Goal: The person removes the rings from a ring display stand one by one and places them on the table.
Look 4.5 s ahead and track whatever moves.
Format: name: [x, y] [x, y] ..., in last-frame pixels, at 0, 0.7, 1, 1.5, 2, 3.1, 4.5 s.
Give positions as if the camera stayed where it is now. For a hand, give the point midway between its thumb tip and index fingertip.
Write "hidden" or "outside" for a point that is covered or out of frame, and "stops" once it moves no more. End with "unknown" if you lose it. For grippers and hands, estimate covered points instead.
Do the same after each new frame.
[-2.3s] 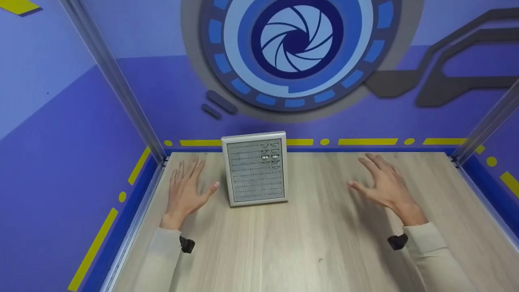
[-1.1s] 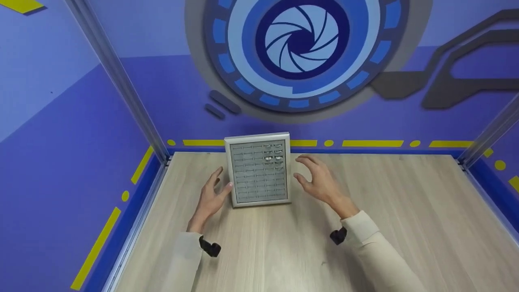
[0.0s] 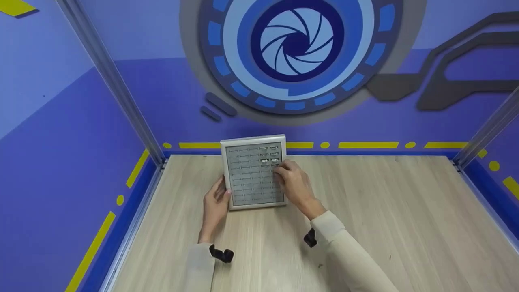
thin silver ring: [275, 171] [275, 171] [276, 171] [284, 172] [299, 180] [305, 195] [305, 195]
right hand: [278, 175] [280, 175] [282, 176] [288, 176] [303, 184] [310, 198] [307, 194]

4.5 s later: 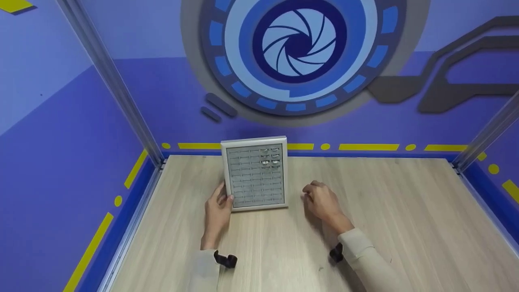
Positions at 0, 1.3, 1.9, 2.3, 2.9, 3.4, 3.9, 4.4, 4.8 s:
slim metal band ring: [276, 167] [276, 167] [274, 167] [275, 167] [275, 167] [275, 168] [280, 170] [292, 171] [304, 176]
right hand: [307, 196] [283, 173] [278, 171] [278, 171] [280, 172] [281, 174] [284, 175] [295, 178] [306, 184]

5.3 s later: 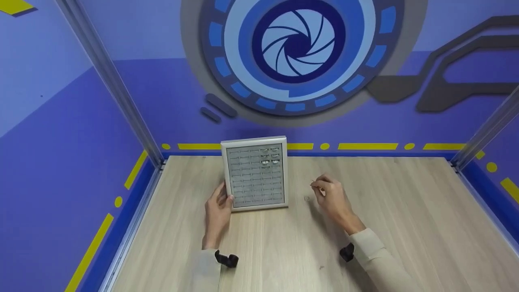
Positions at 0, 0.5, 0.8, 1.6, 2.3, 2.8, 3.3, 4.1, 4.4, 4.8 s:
slim metal band ring: [313, 186] [316, 191] [316, 192] [315, 198] [315, 198] [314, 198] hidden hidden hidden hidden
right hand: [314, 189] [319, 195] [320, 198] [319, 201] [318, 201] [316, 200] [309, 186] [285, 168] [279, 164] [278, 164]

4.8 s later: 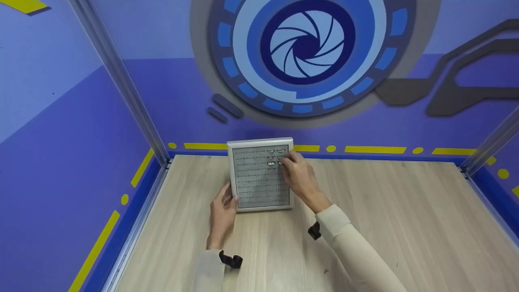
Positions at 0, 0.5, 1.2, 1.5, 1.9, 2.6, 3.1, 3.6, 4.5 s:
wide shiny silver ring: [281, 163] [281, 163] [280, 163] [280, 163] [281, 163] [287, 164] [300, 171] [309, 179] [325, 188]
right hand: [284, 166] [285, 166] [285, 166] [285, 166] [285, 167] [291, 168] [303, 176] [312, 183] [328, 194]

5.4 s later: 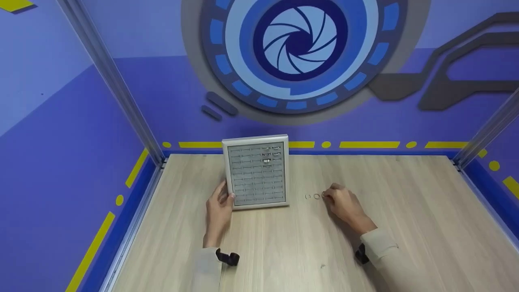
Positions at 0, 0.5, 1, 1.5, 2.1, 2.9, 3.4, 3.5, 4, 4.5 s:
right hand: [328, 199] [328, 200] [328, 199] [326, 197] [313, 173] [288, 160] [279, 158] stops

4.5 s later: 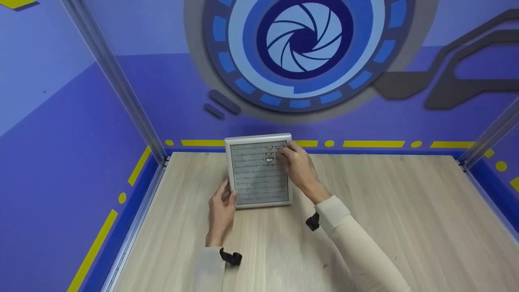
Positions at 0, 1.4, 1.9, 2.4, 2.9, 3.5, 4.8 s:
small decorated silver ring: [279, 152] [288, 160] [293, 168] [299, 176] [305, 185] [310, 196] [311, 203]
right hand: [282, 157] [292, 167] [297, 175] [304, 182] [309, 191] [313, 201] [314, 207]

